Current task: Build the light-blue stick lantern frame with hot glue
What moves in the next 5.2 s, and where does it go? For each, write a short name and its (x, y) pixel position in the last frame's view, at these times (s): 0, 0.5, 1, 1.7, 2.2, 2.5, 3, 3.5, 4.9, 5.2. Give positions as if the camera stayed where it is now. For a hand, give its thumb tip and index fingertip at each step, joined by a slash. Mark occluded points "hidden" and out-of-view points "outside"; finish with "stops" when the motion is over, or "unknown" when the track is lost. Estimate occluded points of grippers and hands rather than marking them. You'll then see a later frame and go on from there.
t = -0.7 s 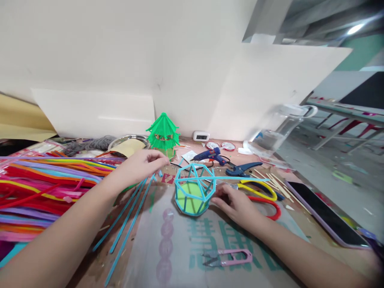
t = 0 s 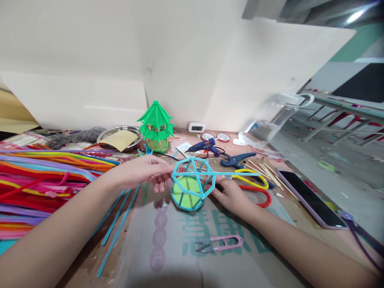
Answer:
left hand: (177, 169)/(172, 182) (178, 173)/(172, 181) (174, 174)/(168, 185) (196, 169)/(185, 181) (199, 173)/(189, 181) (201, 176)/(191, 184) (202, 176)/(191, 183) (198, 174)/(186, 185) (195, 157)/(198, 157) (194, 161)/(195, 158)
right hand: (206, 187)/(200, 188) (208, 186)/(205, 188) (225, 174)/(221, 174) (208, 183)/(206, 175) (205, 187)/(199, 186) (206, 187)/(201, 188) (204, 187)/(200, 188) (204, 187)/(199, 187) (222, 177)/(219, 178) (224, 175)/(221, 176)

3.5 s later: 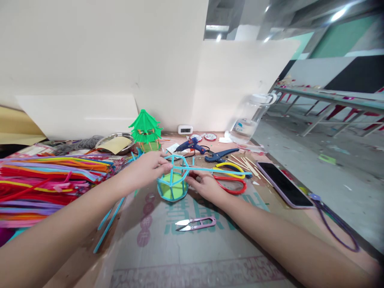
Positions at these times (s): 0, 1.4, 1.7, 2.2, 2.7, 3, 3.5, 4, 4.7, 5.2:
dark blue hot glue gun: (191, 145) (191, 145) (191, 145) (191, 145) (191, 145) (191, 145) (191, 145) (204, 139) (217, 159) (218, 161)
left hand: (174, 165)/(167, 176) (170, 152)/(175, 152) (170, 155)/(172, 153) (166, 154)/(177, 156) (168, 149)/(173, 149) (167, 151)/(172, 153) (176, 163)/(172, 166) (180, 169)/(178, 173) (177, 165)/(176, 167) (177, 165)/(176, 167)
right hand: (183, 178)/(181, 179) (195, 167)/(194, 169) (196, 165)/(195, 167) (193, 169)/(193, 171) (186, 176)/(188, 173) (196, 166)/(196, 163) (193, 149)/(194, 144) (198, 144)/(202, 150) (214, 168)/(215, 172) (212, 169)/(212, 169)

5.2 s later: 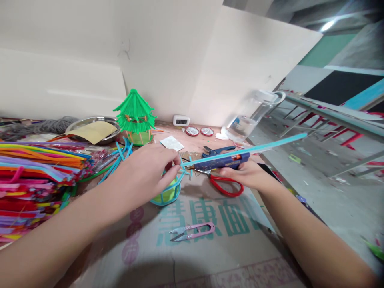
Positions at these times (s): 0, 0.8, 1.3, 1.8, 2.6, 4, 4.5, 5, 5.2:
dark blue hot glue gun: (222, 162) (223, 161) hidden hidden (189, 137) stops
left hand: (177, 166)/(176, 168) (178, 167)/(177, 168) (178, 167)/(177, 168) (178, 166)/(177, 168) (165, 150)/(161, 143) (173, 191)/(183, 150) (173, 191)/(181, 150) (172, 191)/(179, 149) (172, 185)/(178, 144)

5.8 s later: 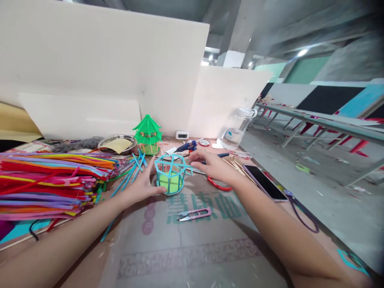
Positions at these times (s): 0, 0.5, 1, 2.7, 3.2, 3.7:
left hand: (168, 190)/(157, 155) (168, 192)/(166, 168) (167, 192)/(165, 165) (165, 189)/(166, 169) (164, 190)/(166, 168) (167, 190)/(165, 166)
right hand: (190, 164)/(188, 162) (192, 168)/(188, 166) (193, 170)/(186, 168) (188, 173)/(192, 179) (189, 181)/(186, 179) (190, 169)/(185, 172)

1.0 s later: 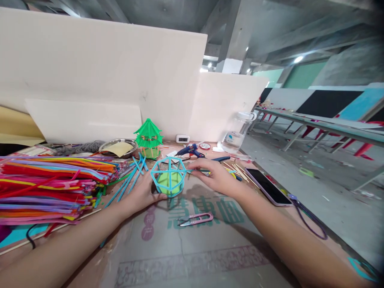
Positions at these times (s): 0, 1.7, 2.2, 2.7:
right hand: (194, 173)/(186, 170) (189, 176)/(193, 181) (189, 183)/(187, 182) (191, 171)/(186, 174)

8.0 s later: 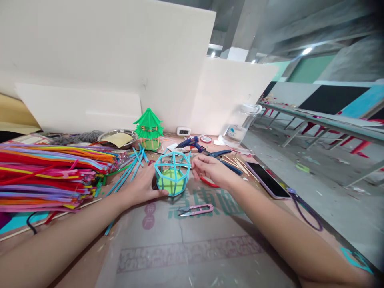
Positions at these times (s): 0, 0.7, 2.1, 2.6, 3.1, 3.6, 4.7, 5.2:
light-blue lantern frame with green base: (173, 174) (174, 175) (174, 172) (171, 173) (171, 174) (171, 173) (171, 173) (170, 165)
scissors with red and yellow handles: (210, 179) (210, 179) (210, 179) (210, 179) (210, 179) (210, 179) (206, 174) (202, 175)
right hand: (193, 159)/(195, 167) (193, 163)/(182, 158) (186, 170)/(188, 177) (185, 172)/(186, 179) (184, 173)/(183, 178) (185, 173)/(184, 179) (204, 167)/(199, 163) (206, 178)/(194, 165)

